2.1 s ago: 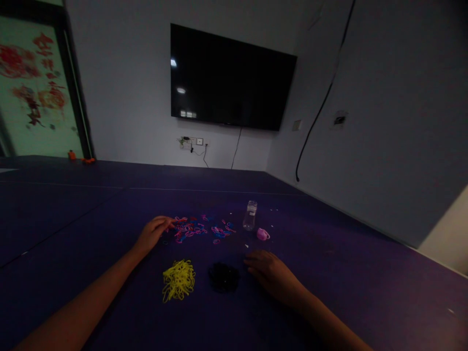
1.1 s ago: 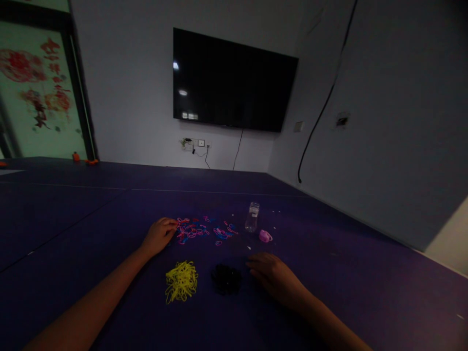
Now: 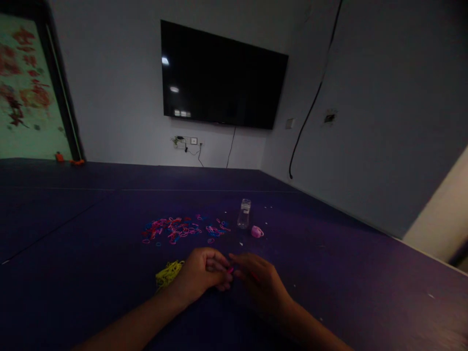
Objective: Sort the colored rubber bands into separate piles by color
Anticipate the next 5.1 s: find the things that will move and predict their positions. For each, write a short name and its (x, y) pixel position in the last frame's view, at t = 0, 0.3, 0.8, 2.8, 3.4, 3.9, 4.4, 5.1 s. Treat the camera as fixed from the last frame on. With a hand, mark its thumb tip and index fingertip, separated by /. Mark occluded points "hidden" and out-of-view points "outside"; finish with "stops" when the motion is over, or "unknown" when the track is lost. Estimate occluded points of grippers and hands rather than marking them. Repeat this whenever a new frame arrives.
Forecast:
left hand: (233, 278)/(229, 267) (234, 282)/(229, 273) (231, 269)/(225, 262) (141, 225)/(143, 228) (145, 232)/(145, 236) (152, 232)/(148, 240) unknown
right hand: (237, 273)/(228, 259) (233, 275)/(227, 275) (234, 276)/(231, 277) (258, 255)/(257, 255) (236, 228)/(236, 234) (229, 226)/(233, 232) stops

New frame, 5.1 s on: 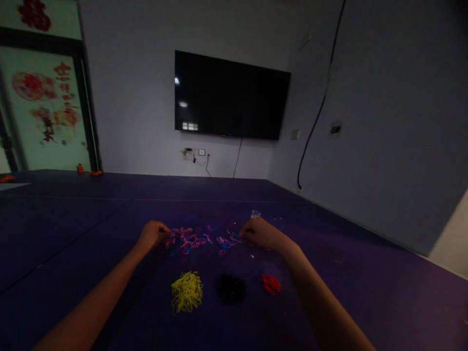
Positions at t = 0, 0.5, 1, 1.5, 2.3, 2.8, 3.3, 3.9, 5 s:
pink rubber band: (170, 233) (195, 232) (205, 236) hidden hidden hidden hidden hidden hidden
small bunch of red rubber bands: hidden hidden hidden hidden hidden hidden (216, 248) hidden (225, 244)
left hand: (169, 234)/(171, 241) (194, 233)/(197, 234) (199, 234)/(202, 233) (152, 244)/(154, 248) (182, 230)/(186, 234) (204, 252)/(213, 257) (209, 241)/(212, 244) (169, 240)/(170, 244) (175, 231)/(178, 232)
right hand: (243, 236)/(243, 243) (217, 236)/(211, 230) (208, 237)/(208, 242) (224, 233)/(221, 229) (218, 229)/(212, 232) unknown

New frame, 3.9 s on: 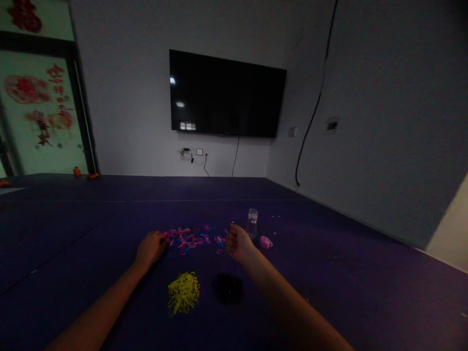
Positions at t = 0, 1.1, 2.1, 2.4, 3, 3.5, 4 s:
small bunch of red rubber bands: hidden (222, 244) (218, 244) (219, 244) (221, 245) (215, 248) (212, 251)
left hand: (166, 241)/(168, 245) (172, 232)/(175, 233) (164, 236)/(165, 240) (166, 243)/(166, 245) (170, 234)/(170, 241) (179, 225)/(178, 231) (198, 238)/(199, 239)
right hand: (231, 227)/(237, 235) (221, 234)/(218, 233) (217, 237)/(220, 242) (219, 236)/(225, 244) (218, 239)/(220, 242) (215, 238)/(211, 238) (211, 237)/(209, 239)

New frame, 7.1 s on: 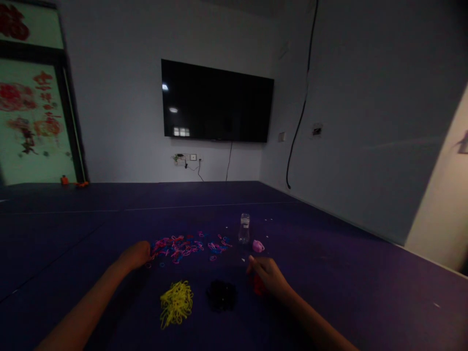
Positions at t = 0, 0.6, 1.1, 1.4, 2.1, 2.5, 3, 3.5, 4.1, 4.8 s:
left hand: (147, 259)/(147, 264) (147, 249)/(149, 254) (149, 253)/(157, 255) (149, 251)/(153, 256) (151, 252)/(153, 258) (148, 247)/(152, 252) (204, 255)/(208, 261) unknown
right hand: (250, 258)/(249, 275) (250, 258)/(249, 273) (248, 260)/(249, 275) (248, 261)/(249, 275) (248, 261)/(249, 275) (248, 260)/(250, 273) (219, 243)/(206, 247) (249, 240)/(244, 253) (242, 270)/(244, 285) (235, 246)/(235, 260)

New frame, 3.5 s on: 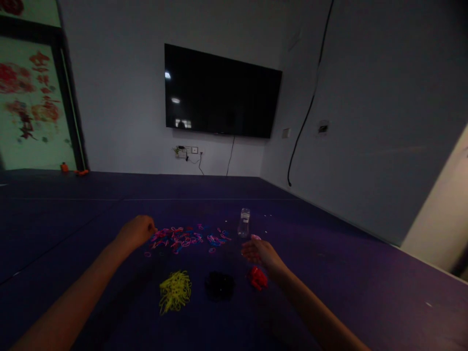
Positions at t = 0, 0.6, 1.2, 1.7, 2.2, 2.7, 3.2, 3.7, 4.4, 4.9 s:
red rubber band: hidden hidden (155, 242) (172, 230) (226, 240) (249, 262) hidden hidden hidden hidden
right hand: (249, 234)/(243, 246) (240, 263)/(241, 277) (234, 240)/(234, 252) (202, 220)/(195, 229) (230, 225)/(224, 236) (250, 242)/(243, 257) (244, 241)/(241, 256) (202, 205)/(196, 218) (204, 220)/(206, 230) (207, 219)/(210, 228)

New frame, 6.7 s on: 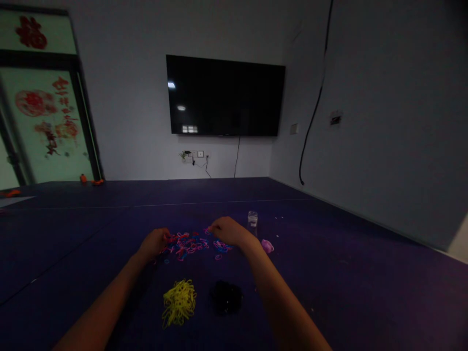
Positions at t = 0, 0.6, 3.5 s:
right hand: (209, 230)/(211, 237) (207, 233)/(203, 238) (216, 227)/(213, 225)

